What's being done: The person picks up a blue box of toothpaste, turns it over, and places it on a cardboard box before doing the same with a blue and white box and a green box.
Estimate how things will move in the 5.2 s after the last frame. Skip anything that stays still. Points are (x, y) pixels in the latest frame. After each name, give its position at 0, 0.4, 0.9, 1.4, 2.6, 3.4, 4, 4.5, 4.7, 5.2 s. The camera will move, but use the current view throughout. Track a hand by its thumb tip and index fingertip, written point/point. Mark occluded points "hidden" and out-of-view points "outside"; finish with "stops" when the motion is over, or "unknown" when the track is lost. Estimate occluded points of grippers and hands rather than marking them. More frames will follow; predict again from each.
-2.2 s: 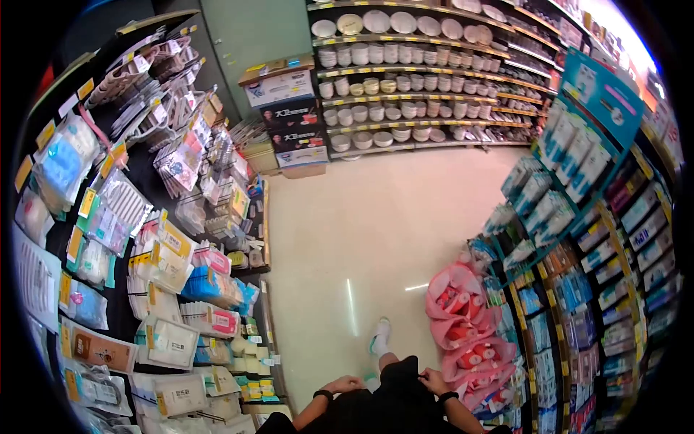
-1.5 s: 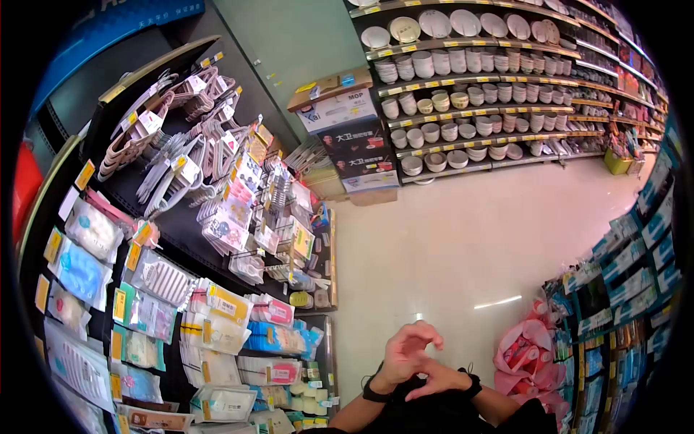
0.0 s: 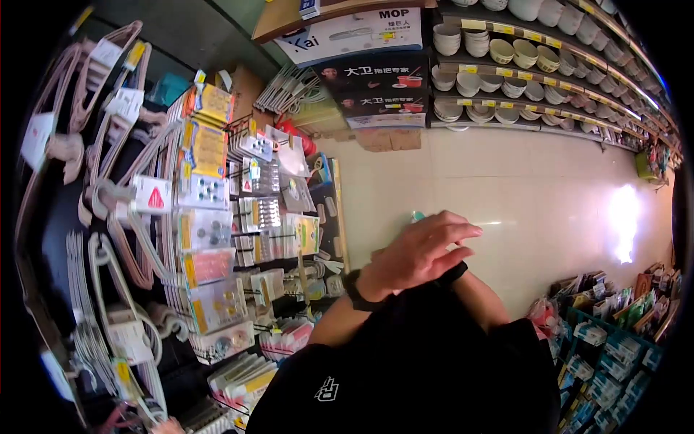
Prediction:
dark blue toothpaste box: (309, 8) (309, 8) (309, 8) (309, 8) (471, 135) (483, 364) (524, 404) outside outside outside
left hand: (468, 252)/(477, 228) (351, 77)/(334, 63) (330, 42)/(322, 35) (324, 11)/outside (449, 83)/(472, 65) (501, 345)/(521, 358) (546, 394)/(557, 395) (522, 433)/(534, 433) outside outside
right hand: (396, 296)/(378, 266) (362, 181)/(355, 167) (351, 82)/(355, 68) (317, 4)/outside (474, 167)/(524, 149) (468, 383)/(472, 405) (515, 411)/(508, 431) outside outside outside

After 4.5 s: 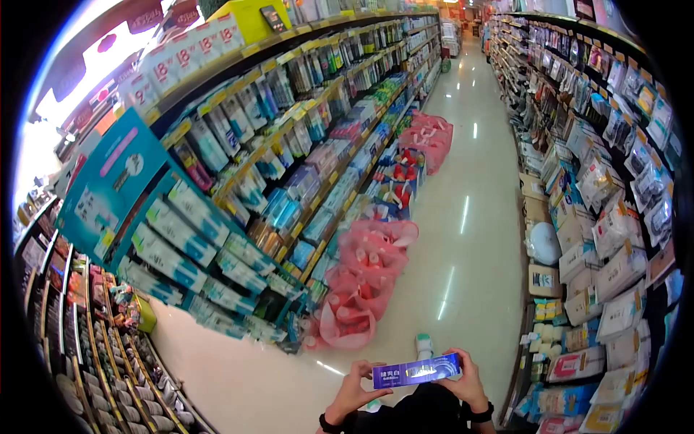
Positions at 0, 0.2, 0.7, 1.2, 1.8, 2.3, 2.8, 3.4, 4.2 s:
dark blue toothpaste box: (416, 372) (444, 320) (459, 250) (439, 188) (419, 156) (426, 133) (421, 124) (392, 123) (352, 123)
left hand: (392, 388)/(371, 363) (421, 338)/(400, 315) (443, 257)/(422, 239) (423, 189)/(406, 179) (405, 159)/(390, 153) (418, 136)/(405, 131) (417, 128)/(403, 125) (394, 128)/(374, 124) (356, 126)/(342, 132)
right hand: (434, 377)/(452, 346) (462, 321)/(477, 294) (472, 252)/(481, 228) (448, 192)/(457, 175) (429, 158)/(434, 143) (435, 133)/(436, 123) (430, 122)/(426, 114) (403, 119)/(398, 114) (365, 121)/(359, 115)

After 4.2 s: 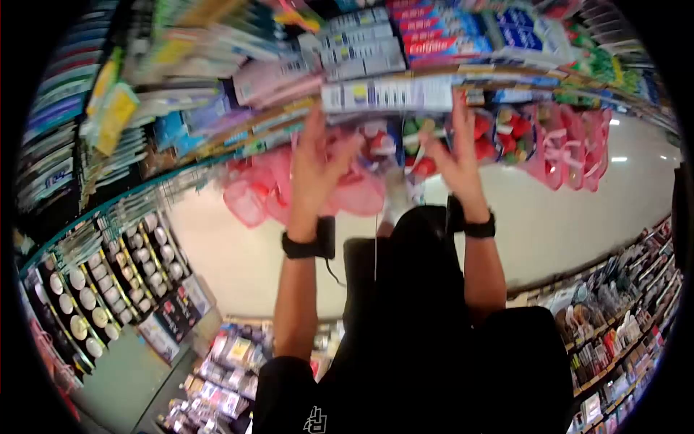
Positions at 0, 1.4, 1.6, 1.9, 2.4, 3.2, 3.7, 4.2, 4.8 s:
dark blue toothpaste box: (387, 95) hidden hidden (357, 57) (357, 57) hidden hidden hidden hidden

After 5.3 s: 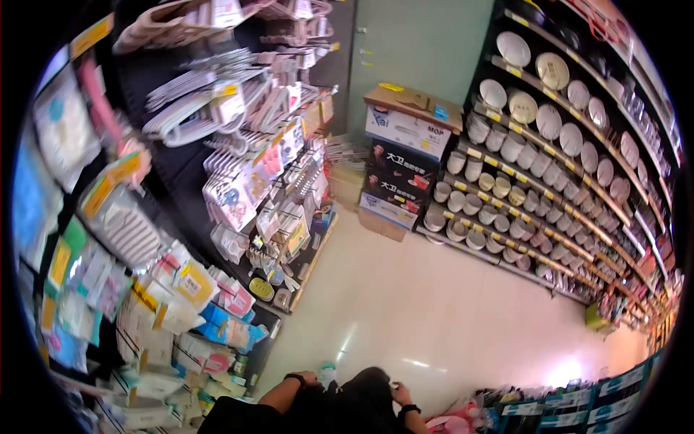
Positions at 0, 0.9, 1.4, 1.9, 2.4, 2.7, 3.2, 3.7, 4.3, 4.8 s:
light blue toothpaste box: (440, 112) (440, 112) (440, 112) (440, 112) (440, 112) (440, 110) (429, 110) (416, 109) (378, 150) (398, 235)
left hand: (320, 383)/(313, 384) (397, 285)/(394, 284) (406, 237)/(405, 238) (408, 151)/(407, 147) (431, 116)/(429, 111) (440, 114)/(434, 105) (429, 112)/(422, 108) (419, 115)/(409, 111) (403, 160)/(378, 155) (405, 230)/(396, 236)
right hand: (389, 384)/(392, 380) (439, 294)/(441, 296) (434, 293)/(434, 296) (447, 177)/(448, 175) (451, 114)/(453, 110) (445, 121)/(446, 116) (437, 118)/(434, 114) (427, 117)/(426, 108) (401, 158)/(381, 152) (408, 207)/(380, 205)

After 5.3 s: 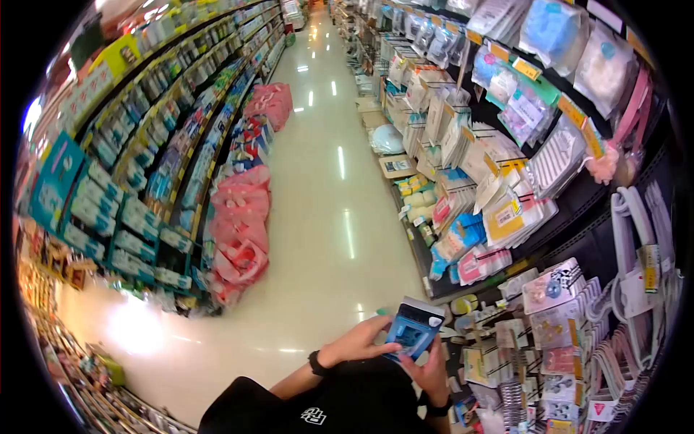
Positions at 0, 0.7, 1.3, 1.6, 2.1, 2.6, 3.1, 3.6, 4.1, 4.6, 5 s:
light blue toothpaste box: (413, 330) (362, 209) (312, 135) (286, 124) (281, 98) (291, 87) (258, 83) (217, 99) (209, 102) (210, 99) (201, 105)
left hand: (399, 345)/(400, 321) (353, 235)/(348, 223) (301, 146)/(301, 146) (278, 130)/(280, 133) (281, 104)/(276, 107) (292, 84)/(282, 86) (254, 86)/(247, 87) (216, 98)/(210, 106) (209, 99)/(199, 109) (209, 94)/(198, 101) (199, 108)/(192, 113)
right hand: (399, 354)/(431, 322) (364, 216)/(371, 203) (308, 138)/(321, 128) (291, 130)/(298, 119) (292, 100)/(291, 92) (302, 89)/(298, 83) (263, 94)/(263, 85) (229, 102)/(224, 95) (219, 94)/(212, 93) (219, 94)/(214, 96) (208, 97)/(203, 98)

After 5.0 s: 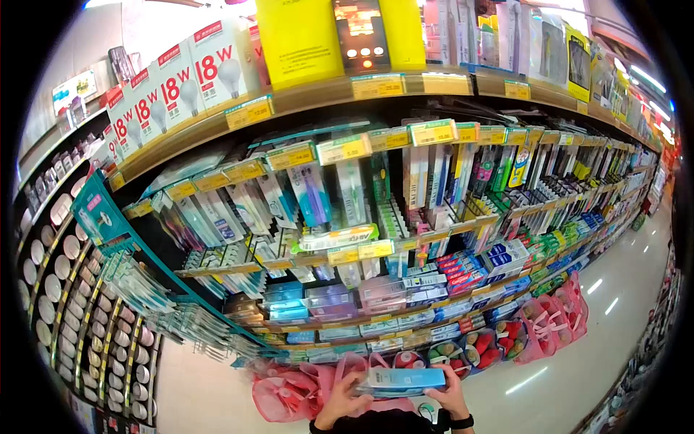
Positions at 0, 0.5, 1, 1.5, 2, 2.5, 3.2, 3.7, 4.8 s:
light blue toothpaste box: (399, 381) (352, 378) (344, 375) (337, 367) (334, 368) (326, 363) (292, 318) (288, 310) (286, 312)
left hand: (372, 395)/(366, 373) (320, 385)/(319, 370) (313, 373)/(309, 360) (301, 361)/(306, 358) (305, 377)/(302, 352) (296, 365)/(296, 354) (263, 316)/(263, 320) (265, 306)/(268, 313) (345, 400)/(347, 402)
right hand: (422, 390)/(432, 363) (370, 390)/(385, 359) (361, 384)/(378, 348) (340, 391)/(369, 340) (337, 381)/(362, 343) (332, 361)/(346, 342) (301, 314)/(309, 312) (286, 311)/(299, 303) (429, 432)/outside

